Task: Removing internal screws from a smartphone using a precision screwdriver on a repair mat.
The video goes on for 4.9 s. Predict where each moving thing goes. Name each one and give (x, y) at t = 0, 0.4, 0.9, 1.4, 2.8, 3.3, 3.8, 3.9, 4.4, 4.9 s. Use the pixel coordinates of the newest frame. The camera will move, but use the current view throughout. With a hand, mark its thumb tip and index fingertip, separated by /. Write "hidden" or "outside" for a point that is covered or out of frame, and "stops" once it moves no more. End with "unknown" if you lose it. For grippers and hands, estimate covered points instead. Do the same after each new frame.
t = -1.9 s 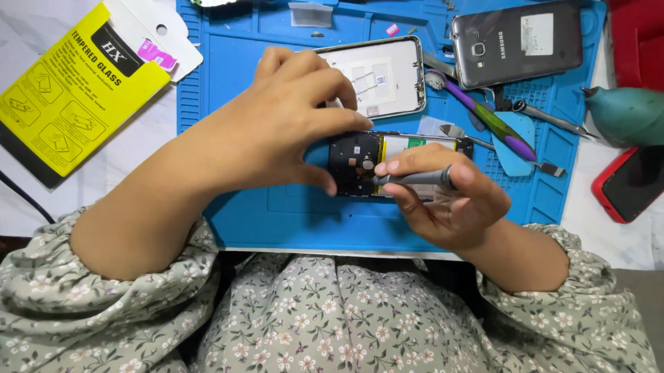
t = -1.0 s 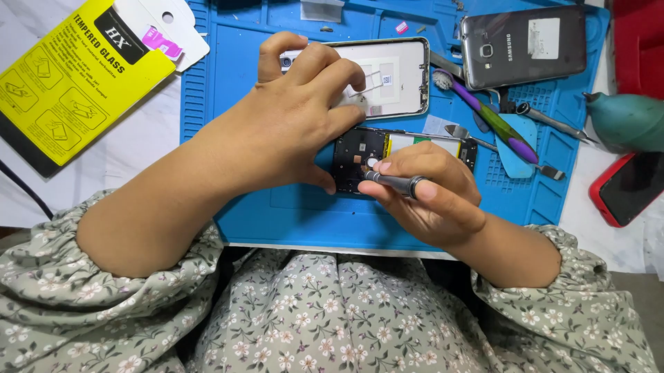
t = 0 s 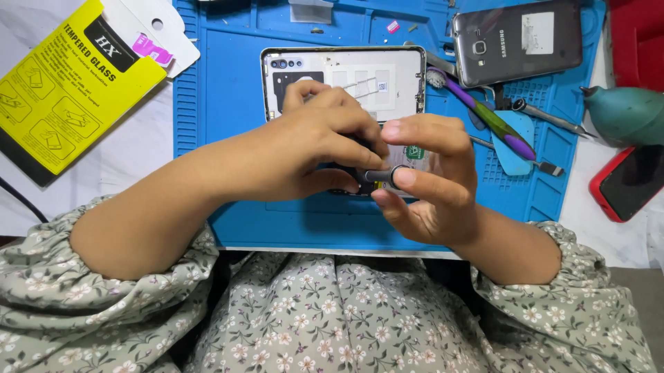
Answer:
gray precision screwdriver: (380, 176) (387, 173) (384, 180) (386, 184) (388, 164) (382, 179) (386, 177) (386, 184) (400, 175) (423, 171)
left hand: (355, 182)/(378, 176) (364, 181)/(392, 163) (376, 184)/(375, 173) (375, 183)/(374, 173) (343, 173)/(352, 158) (346, 173)/(353, 164) (352, 182)/(360, 168) (354, 182)/(357, 167) (355, 185)/(358, 170) (361, 178)/(355, 166)
right hand: (382, 192)/(397, 175) (391, 187)/(405, 173) (386, 192)/(410, 179) (375, 196)/(411, 180) (376, 180)/(417, 148) (376, 190)/(408, 177) (383, 189)/(414, 176) (371, 194)/(407, 182) (388, 186)/(439, 163) (398, 182)/(477, 147)

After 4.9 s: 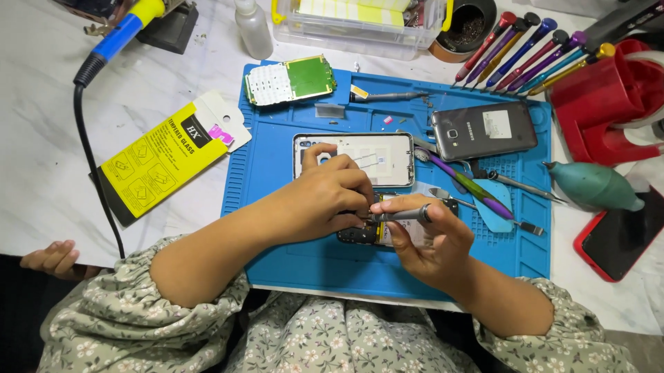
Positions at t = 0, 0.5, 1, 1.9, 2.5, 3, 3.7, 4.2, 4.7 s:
gray precision screwdriver: (403, 216) (389, 209) (385, 209) (381, 213) (405, 206) (373, 186) (378, 191) (359, 208) (368, 204)
left hand: (363, 226)/(358, 216) (356, 219)/(355, 212) (354, 221)/(355, 213) (354, 216)/(354, 210) (348, 228)/(360, 198) (331, 235)/(341, 184) (322, 203)/(330, 155) (321, 195)/(337, 156) (354, 212)/(367, 206)
right hand: (389, 226)/(431, 196) (383, 226)/(408, 196) (379, 225)/(401, 200) (373, 228)/(394, 203) (391, 219)/(431, 198) (362, 202)/(393, 175) (362, 206)/(391, 180) (362, 214)/(366, 202) (362, 216)/(378, 200)

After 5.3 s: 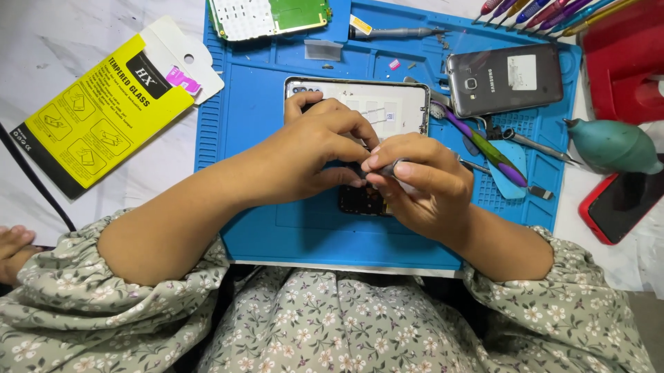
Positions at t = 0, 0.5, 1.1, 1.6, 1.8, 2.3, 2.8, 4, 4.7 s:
gray precision screwdriver: (383, 169) (379, 169) (382, 164) (384, 157) (396, 153) (403, 137) (385, 149) (387, 131) (384, 139)
left hand: (359, 179)/(370, 173) (360, 181)/(361, 165) (362, 155)/(340, 150) (348, 147)/(355, 146) (342, 165)/(352, 157) (341, 158)/(346, 147) (340, 164)/(343, 152) (343, 155)/(347, 153) (376, 157)/(382, 139)
right hand: (374, 179)/(398, 172) (376, 181)/(403, 154) (371, 181)/(399, 157) (374, 175)/(409, 139) (377, 171)/(415, 131) (384, 157)/(427, 116) (362, 161)/(407, 139) (382, 146)/(410, 110) (389, 159)/(398, 126)

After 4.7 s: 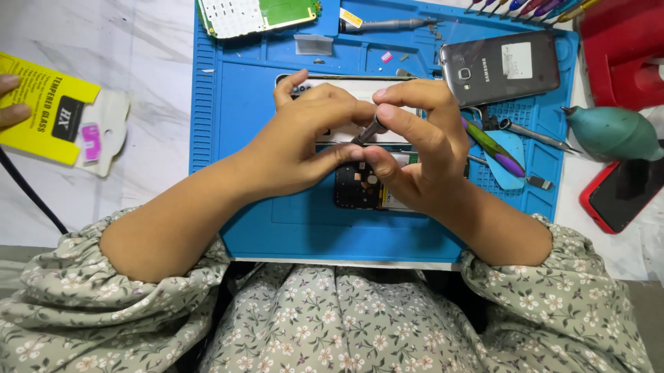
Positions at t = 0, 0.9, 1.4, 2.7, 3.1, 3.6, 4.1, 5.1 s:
gray precision screwdriver: (370, 130) (373, 137) (383, 122) (372, 140) (362, 157) (351, 164) (355, 163) (368, 147)
left hand: (367, 150)/(372, 131) (375, 150)/(364, 127) (343, 109)/(346, 121) (342, 135)/(338, 135) (340, 142)/(342, 141) (352, 148)/(341, 147) (351, 139)/(341, 147) (337, 120)/(346, 124)
right hand: (377, 149)/(383, 115) (365, 156)/(391, 126) (359, 145)/(401, 100) (354, 162)/(390, 123) (348, 167)/(374, 147) (353, 172)/(362, 165) (350, 170)/(370, 161) (360, 159)/(381, 130)

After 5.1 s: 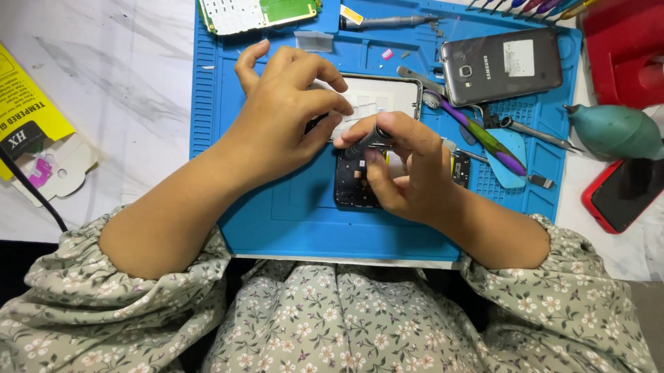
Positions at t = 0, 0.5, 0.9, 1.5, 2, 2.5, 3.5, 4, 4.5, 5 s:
gray precision screwdriver: (366, 142) (364, 135) (367, 136) (365, 133) (398, 119) (416, 132) (373, 151) (370, 155) (376, 159) hidden
left hand: (337, 116)/(346, 120) (338, 118)/(346, 122) (338, 119)/(346, 124) (336, 119)/(344, 126) (346, 160)/(344, 154) (343, 151)/(340, 148) (339, 121)/(333, 124) (343, 140)/(348, 139) (353, 163)/(357, 154) (350, 155)/(348, 164)
right hand: (359, 154)/(380, 124) (355, 152)/(381, 121) (358, 152)/(383, 117) (347, 157)/(384, 109) (373, 143)/(435, 95) (390, 153)/(451, 113) (355, 171)/(392, 136) (354, 173)/(383, 144) (372, 170)/(384, 158) (370, 166)/(395, 159)

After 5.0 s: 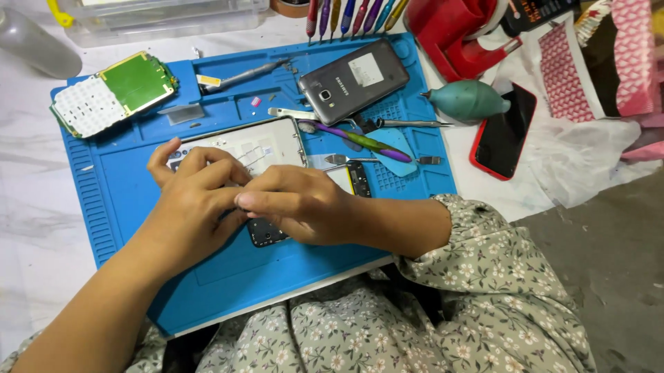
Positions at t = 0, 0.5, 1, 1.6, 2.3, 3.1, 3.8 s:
gray precision screwdriver: hidden hidden hidden (249, 190) (245, 188) (233, 230) (229, 236)
left hand: (246, 202)/(247, 211) (247, 204)/(254, 195) (247, 202)/(252, 207) (247, 204)/(243, 193) (239, 205)/(234, 197) (236, 200)/(230, 191) (234, 210)/(234, 199)
right hand: (251, 211)/(249, 204) (250, 220)/(239, 208) (251, 220)/(244, 201) (253, 209)/(246, 175) (249, 209)/(242, 171) (240, 241)/(226, 229) (241, 250)/(226, 233)

